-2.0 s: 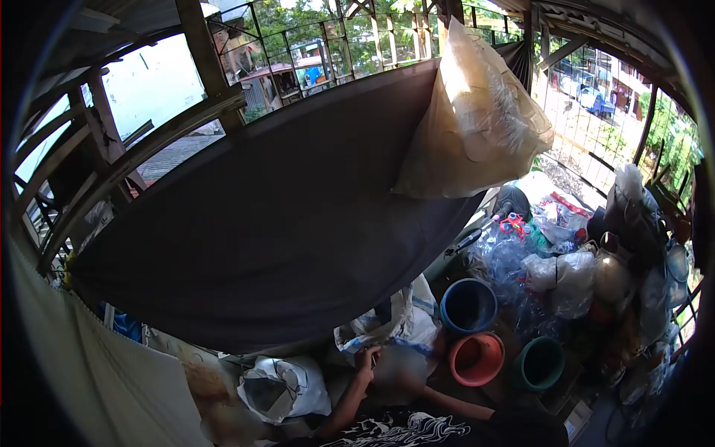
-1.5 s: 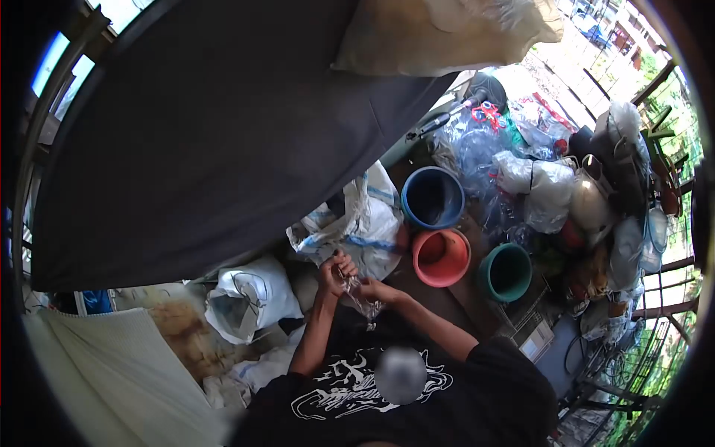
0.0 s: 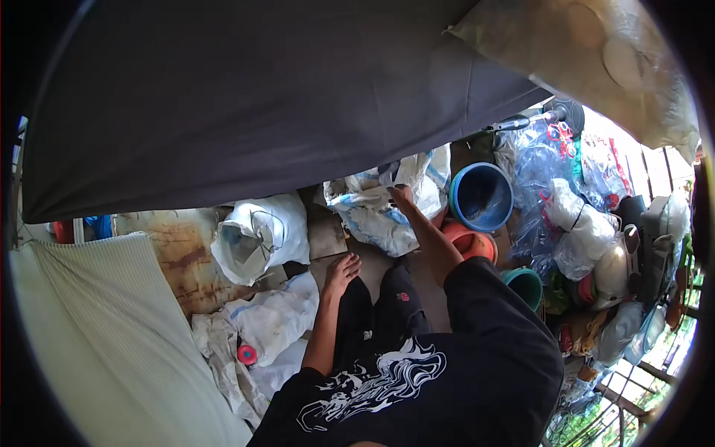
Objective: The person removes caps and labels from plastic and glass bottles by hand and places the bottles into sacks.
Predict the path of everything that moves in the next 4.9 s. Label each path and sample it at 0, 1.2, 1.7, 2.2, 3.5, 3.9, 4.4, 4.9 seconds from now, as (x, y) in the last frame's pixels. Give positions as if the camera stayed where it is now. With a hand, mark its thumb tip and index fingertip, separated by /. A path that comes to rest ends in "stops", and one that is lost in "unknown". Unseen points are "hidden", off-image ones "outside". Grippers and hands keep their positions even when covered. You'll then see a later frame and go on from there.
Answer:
green plastic bottle with yellow label: hidden (247, 239) (256, 242) (265, 244) (231, 246) (235, 265) (295, 283) (349, 301)
left hand: (348, 255)/(352, 255) (241, 255)/(242, 255) (259, 246)/(260, 246) (257, 251)/(250, 246) (236, 252)/(221, 245) (215, 264)/(214, 252) (291, 268)/(294, 269) (357, 289)/(354, 295)
right hand: (388, 187)/(388, 190) (246, 248)/(250, 246) (257, 248)/(262, 246) (265, 249)/(269, 238) (231, 243)/(238, 238) (251, 262)/(246, 268) (309, 293)/(299, 297) (346, 331)/(353, 319)

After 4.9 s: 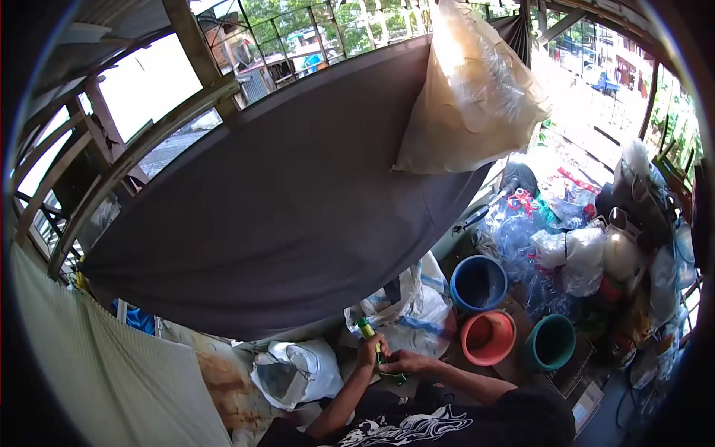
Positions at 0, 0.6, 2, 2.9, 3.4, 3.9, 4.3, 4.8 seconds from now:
green plastic bottle with yellow label: (379, 350) (359, 352) (361, 319) (383, 335) (389, 335) (394, 334) (398, 338) (410, 341)
left hand: (381, 334)/(380, 341) (357, 331)/(358, 337) (364, 294)/(363, 291) (384, 319)/(382, 320) (379, 320)/(379, 323) (385, 336)/(385, 320) (392, 331)/(393, 327) (404, 345)/(400, 340)
right hand: (381, 368)/(387, 370) (360, 357)/(358, 365) (363, 350)/(359, 352) (376, 345)/(383, 347) (373, 348)/(380, 343) (399, 359)/(394, 357) (405, 350)/(403, 345) (414, 348)/(417, 344)

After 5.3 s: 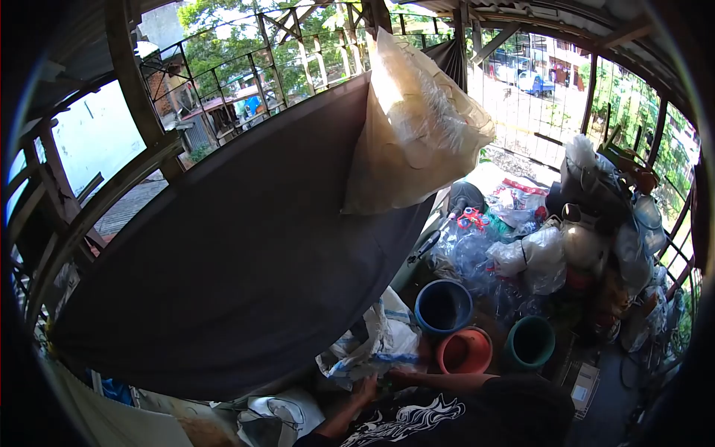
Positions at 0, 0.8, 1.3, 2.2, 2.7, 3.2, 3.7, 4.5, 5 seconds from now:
green plastic bottle with yellow label: (382, 387) (389, 386) (386, 387) (380, 387) (360, 377) (337, 383) (331, 392) (337, 383) (338, 382)
left hand: (381, 388)/(375, 379) (385, 387)/(384, 386) (387, 401)/(387, 398) (375, 395)/(375, 389) (348, 370)/(344, 366) (337, 360)/(332, 366) (332, 383)/(325, 381) (340, 367)/(338, 376) (339, 364)/(339, 374)
right hand: (392, 389)/(394, 386) (397, 391)/(403, 388) (394, 389)/(394, 382) (393, 390)/(395, 386) (367, 392)/(378, 391) (342, 399)/(352, 395) (335, 409)/(337, 407) (336, 401)/(344, 401) (336, 400)/(335, 399)

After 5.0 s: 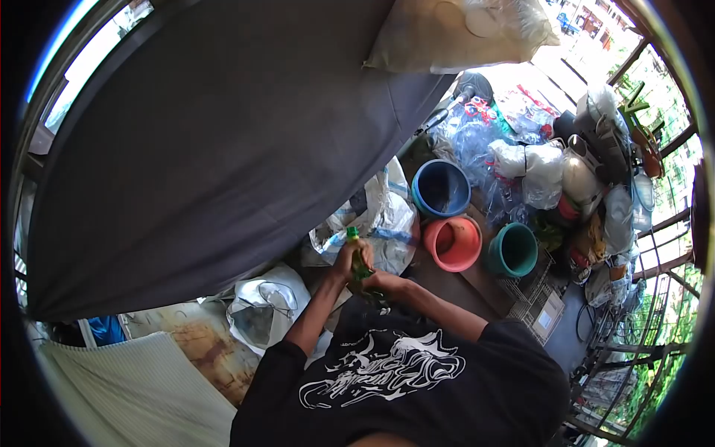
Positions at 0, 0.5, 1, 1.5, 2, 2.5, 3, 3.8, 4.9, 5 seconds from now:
green plastic bottle with yellow label: (361, 266) (380, 238) (363, 196) hidden hidden hidden hidden hidden hidden hidden
clear plastic bottle: hidden hidden hidden hidden hidden hidden (253, 319) (335, 338) (375, 305) (369, 303)
left hand: (363, 243)/(362, 256) (351, 252)/(358, 254) (355, 287)/(359, 288) (349, 273)/(357, 274) (269, 324)/(271, 322) (267, 330)/(268, 329) (254, 326)/(261, 323) (315, 314)/(321, 320) (365, 286)/(364, 294) (360, 284)/(358, 291)
right hand: (358, 289)/(354, 287) (372, 246)/(375, 247) (359, 201)/(364, 201) (352, 268)/(350, 267) (270, 309)/(267, 307) (269, 324)/(269, 316) (261, 323)/(261, 324) (342, 349)/(343, 354) (371, 321)/(376, 320) (366, 318)/(368, 317)

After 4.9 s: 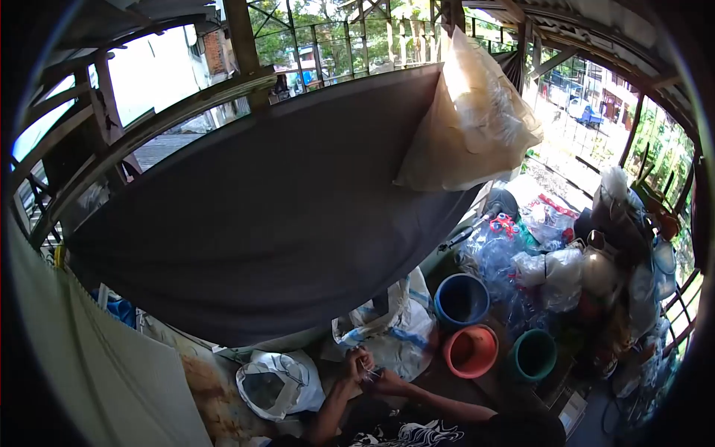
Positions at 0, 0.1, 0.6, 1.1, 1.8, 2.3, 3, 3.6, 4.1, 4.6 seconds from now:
clear plastic bottle: (370, 372) (364, 366) (354, 350) (389, 328) (374, 326) (375, 306) (377, 326) (353, 283) (398, 282) (388, 299)
left hand: (363, 352)/(362, 358) (358, 346)/(356, 353) (346, 315)/(352, 323) (378, 294)/(379, 299) (367, 310)/(370, 316) (375, 290)/(368, 292) (373, 313)/(370, 307) (344, 250)/(373, 232) (388, 247)/(393, 249) (390, 281)/(390, 287)
right hand: (364, 387)/(370, 388) (359, 381)/(362, 383) (362, 365)/(353, 362) (396, 332)/(384, 339) (370, 337)/(377, 319) (376, 319)/(382, 302) (376, 344)/(367, 328) (375, 337)/(348, 346) (427, 304)/(405, 312) (382, 319)/(384, 317)

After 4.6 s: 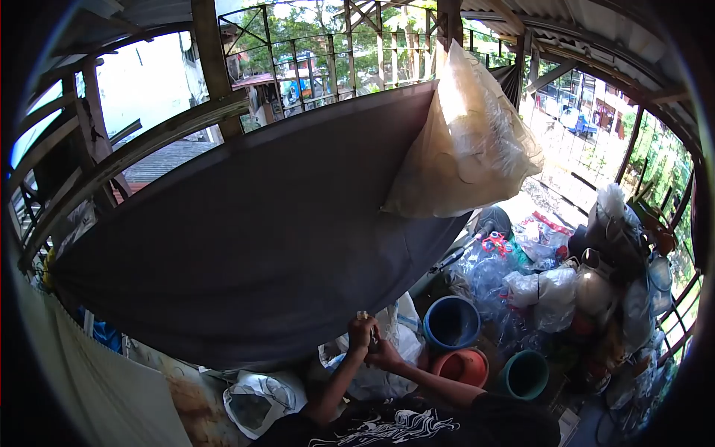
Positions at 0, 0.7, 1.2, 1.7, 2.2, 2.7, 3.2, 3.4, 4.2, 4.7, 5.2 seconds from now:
clear plastic bottle: (372, 339) (363, 339) (361, 356) (357, 327) (351, 358) (363, 328) (356, 354) (356, 361) (368, 349) (384, 342) (385, 327)
left hand: (374, 321)/(374, 327) (367, 329)/(365, 328) (357, 334)/(360, 334) (359, 307)/(357, 308) (359, 335)/(360, 337) (363, 305)/(358, 302) (338, 314)/(344, 310) (344, 316)/(349, 312) (364, 321)/(362, 318) (384, 323)/(385, 329) (366, 341)/(369, 348)
right hand: (365, 359)/(368, 355) (359, 345)/(360, 351) (363, 369)/(352, 377) (354, 345)/(360, 331) (356, 378)/(352, 368) (357, 336)/(362, 324) (359, 358)/(347, 359) (374, 360)/(342, 368) (366, 371)/(369, 365) (375, 359)/(385, 353) (375, 338)/(383, 341)

